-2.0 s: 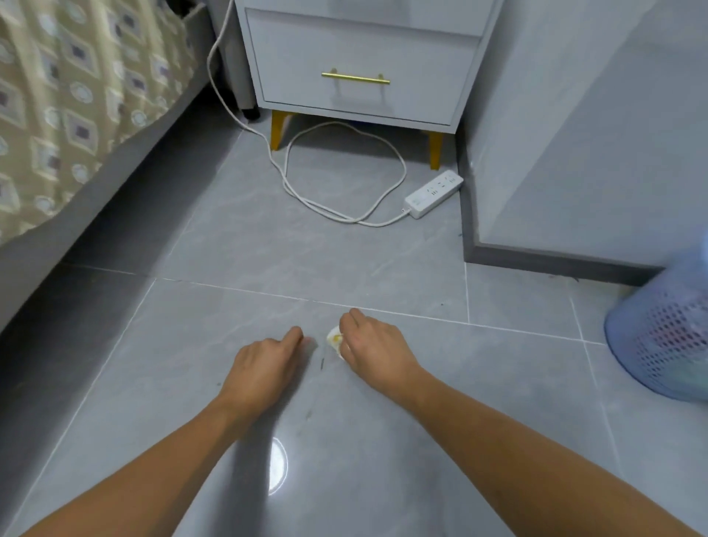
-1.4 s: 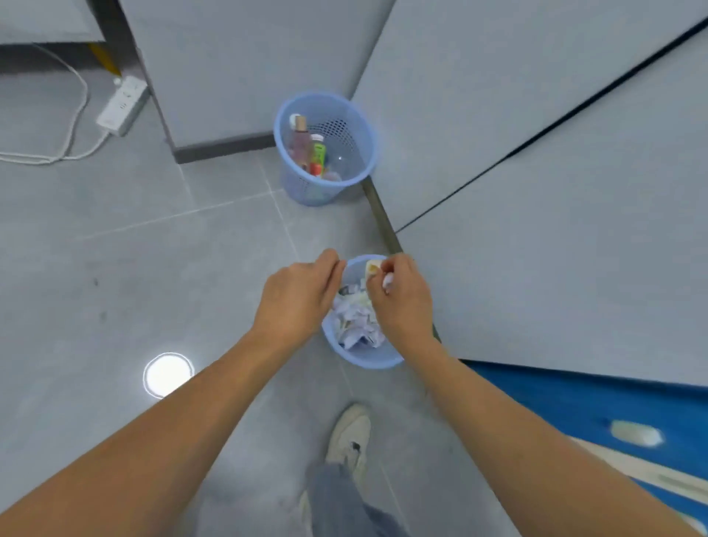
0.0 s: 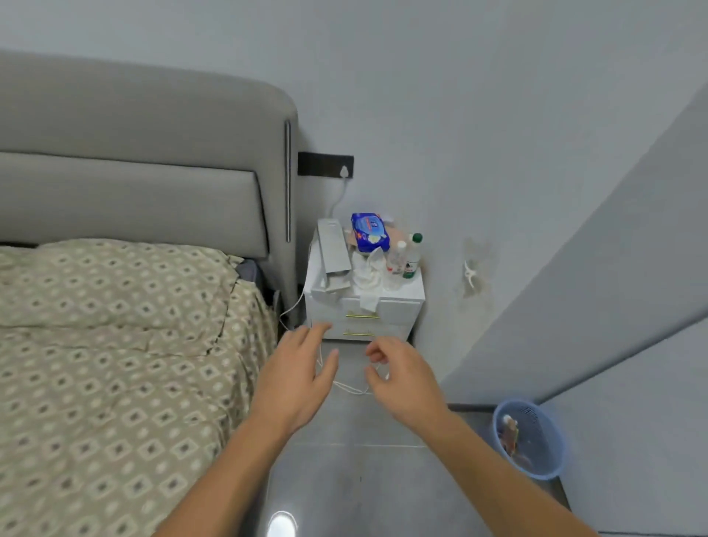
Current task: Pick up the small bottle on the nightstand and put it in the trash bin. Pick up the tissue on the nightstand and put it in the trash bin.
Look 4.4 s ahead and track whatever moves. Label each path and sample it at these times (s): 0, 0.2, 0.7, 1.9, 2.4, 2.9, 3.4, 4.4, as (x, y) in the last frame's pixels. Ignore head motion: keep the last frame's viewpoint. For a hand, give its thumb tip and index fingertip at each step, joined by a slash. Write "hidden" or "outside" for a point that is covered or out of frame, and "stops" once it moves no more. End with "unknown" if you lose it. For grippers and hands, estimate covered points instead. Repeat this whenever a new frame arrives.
small clear bottle with white cap: (396, 261) (396, 261) (396, 261) (404, 329) (500, 415) (540, 414) (526, 432) (522, 435)
clear bottle with green cap: (413, 257) (413, 257) (413, 257) (417, 364) (529, 483) (542, 450) (536, 454) (532, 453)
left hand: (335, 349)/(330, 324) (332, 291)/(327, 272) (392, 223)/(389, 211) (413, 325)/(411, 316) (516, 413)/(514, 402) (548, 411)/(549, 403) (533, 429)/(540, 414) (364, 280)/(364, 270)
right hand: (367, 367)/(366, 356) (371, 301)/(371, 290) (422, 239)/(423, 226) (425, 356)/(433, 352) (546, 486)/(560, 486) (554, 451)/(565, 449) (536, 454)/(546, 453) (378, 288)/(379, 278)

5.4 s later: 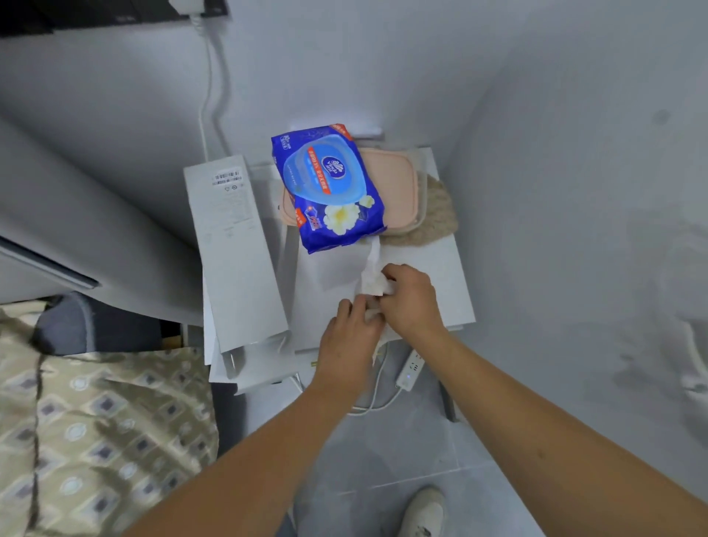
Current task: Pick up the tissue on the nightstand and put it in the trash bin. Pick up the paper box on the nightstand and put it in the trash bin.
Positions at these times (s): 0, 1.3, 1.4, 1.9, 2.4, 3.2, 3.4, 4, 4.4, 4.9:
white tissue: (374, 279) outside outside outside outside stops
long white paper box with barcode: (236, 257) (236, 257) (236, 257) (236, 257) (236, 257) (236, 257) (253, 232) (297, 319) (411, 483) outside
long paper box with power strip picture: (287, 277) (287, 277) (287, 277) (287, 277) (287, 277) (287, 277) (287, 277) (287, 277) (263, 287) outside
left hand: (353, 364)/(369, 330) outside outside outside outside (177, 326)/(173, 299) (199, 267)/(198, 247) (206, 318)/(199, 296) (303, 334)/(242, 288) outside
right hand: (384, 300)/(389, 300) outside outside outside outside (227, 348)/(270, 291) (189, 293)/(259, 230) (247, 414)/(309, 311) outside/(462, 523) outside

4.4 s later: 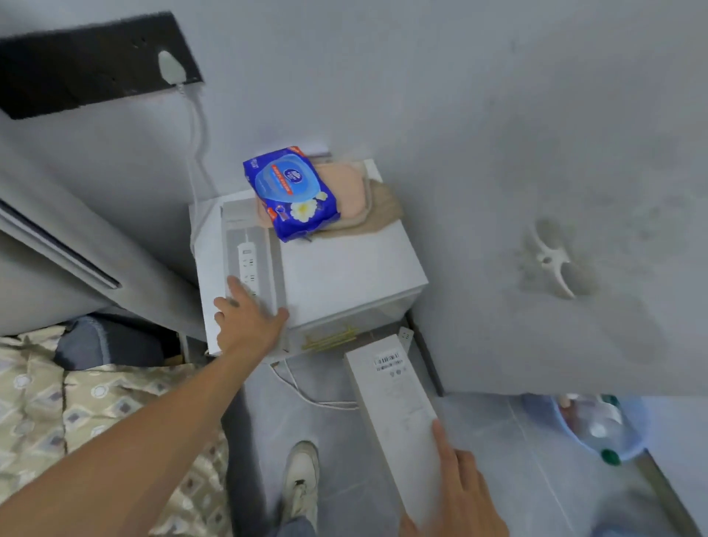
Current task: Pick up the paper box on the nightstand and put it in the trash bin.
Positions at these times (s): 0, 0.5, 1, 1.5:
long white paper box with barcode: (400, 426) (490, 500) outside outside
long paper box with power strip picture: (250, 266) outside outside outside
left hand: (289, 310)/(234, 280) outside/(325, 534) outside outside
right hand: outside/(432, 420) outside outside outside

